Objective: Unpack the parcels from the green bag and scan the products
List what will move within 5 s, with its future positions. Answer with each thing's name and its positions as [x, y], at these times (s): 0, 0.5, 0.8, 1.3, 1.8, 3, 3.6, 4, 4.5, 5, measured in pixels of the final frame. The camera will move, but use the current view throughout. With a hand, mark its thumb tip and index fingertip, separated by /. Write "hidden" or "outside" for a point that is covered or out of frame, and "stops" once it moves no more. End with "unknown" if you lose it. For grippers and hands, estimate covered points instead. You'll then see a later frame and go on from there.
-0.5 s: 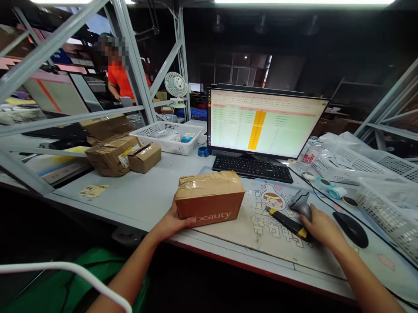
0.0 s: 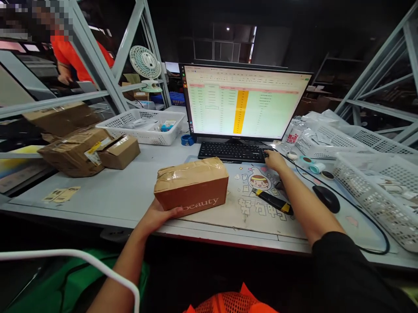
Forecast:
black and yellow utility knife: [273, 201] [273, 201] [265, 195] [248, 186] [256, 202] [235, 217] [229, 175] [218, 169] [251, 182] [263, 195]
left hand: [184, 205]/[176, 189] [183, 206]/[176, 189] [181, 207]/[175, 184] [183, 213]/[176, 187] [184, 210]/[174, 184] [195, 203]/[200, 175] [190, 206]/[173, 169] [180, 206]/[161, 172] [167, 205]/[165, 175] [201, 193]/[197, 178]
right hand: [257, 161]/[261, 157] [252, 167]/[255, 164] [268, 199]/[261, 189] [229, 170]/[236, 179] [233, 185]/[242, 196] [220, 198]/[217, 184] [229, 177]/[221, 172] [218, 173]/[212, 171] [246, 182]/[244, 178] [226, 168]/[222, 161]

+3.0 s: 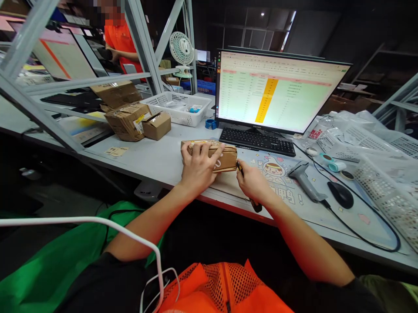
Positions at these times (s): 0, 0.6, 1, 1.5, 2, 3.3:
brown cardboard box printed 'beauty': [214, 156] [220, 152] [216, 153] [217, 160] [222, 159] [220, 163]
black and yellow utility knife: [249, 186] [253, 145] [243, 142] [266, 166] [277, 179] [277, 179]
left hand: [217, 169]/[226, 146] [215, 168]/[208, 134] [207, 167]/[196, 137] [196, 166]/[194, 146] [224, 161]/[222, 149] [213, 153]/[219, 144]
right hand: [238, 169]/[236, 160] [251, 147]/[244, 144] [241, 146]/[235, 145] [262, 165]/[259, 162] [247, 145]/[244, 140] [223, 131]/[226, 139]

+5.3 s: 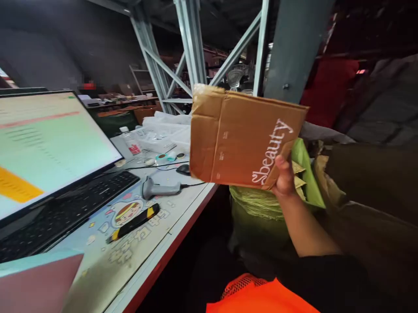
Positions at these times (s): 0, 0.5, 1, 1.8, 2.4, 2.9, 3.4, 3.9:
grey barcode scanner: [159, 189] [159, 189] [159, 189] [128, 202] [127, 197] stops
light blue and pink product box: hidden hidden [17, 308] outside outside outside outside outside

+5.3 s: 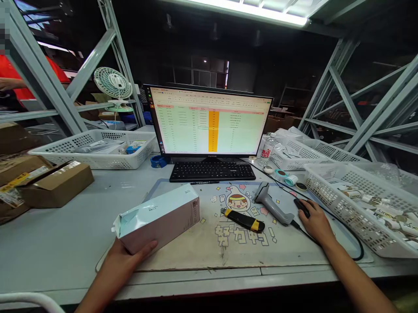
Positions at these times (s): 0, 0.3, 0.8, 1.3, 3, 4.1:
left hand: [154, 237]/[139, 228] [153, 237]/[137, 228] [152, 238]/[137, 229] [159, 240]/[145, 224] [157, 246]/[142, 222] outside

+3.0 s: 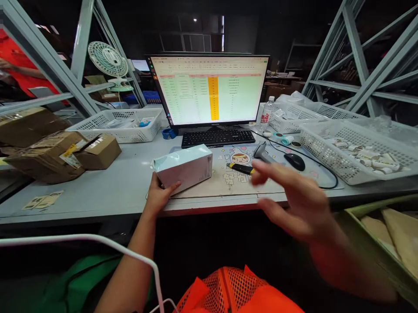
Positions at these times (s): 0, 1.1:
left hand: [181, 181]/[167, 171] outside

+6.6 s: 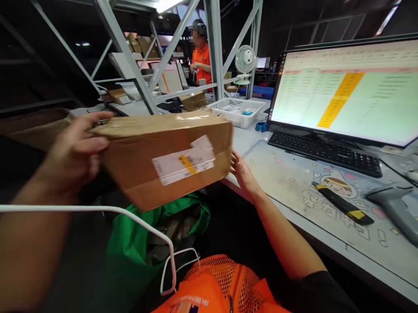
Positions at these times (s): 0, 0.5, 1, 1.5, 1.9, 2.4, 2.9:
grey barcode scanner: [395, 207] [395, 207] [395, 207] [395, 207] [393, 197] [321, 195] [379, 184]
brown cardboard box with white and yellow label: [167, 158] [259, 155] [254, 153] [256, 157] [257, 157] [257, 156] [253, 158]
right hand: [238, 161]/[233, 149] [282, 158]/[291, 153] [284, 151]/[285, 152] [349, 174]/[358, 167] [376, 208]/[398, 207] [336, 218]/[324, 204] [371, 204]/[375, 202]

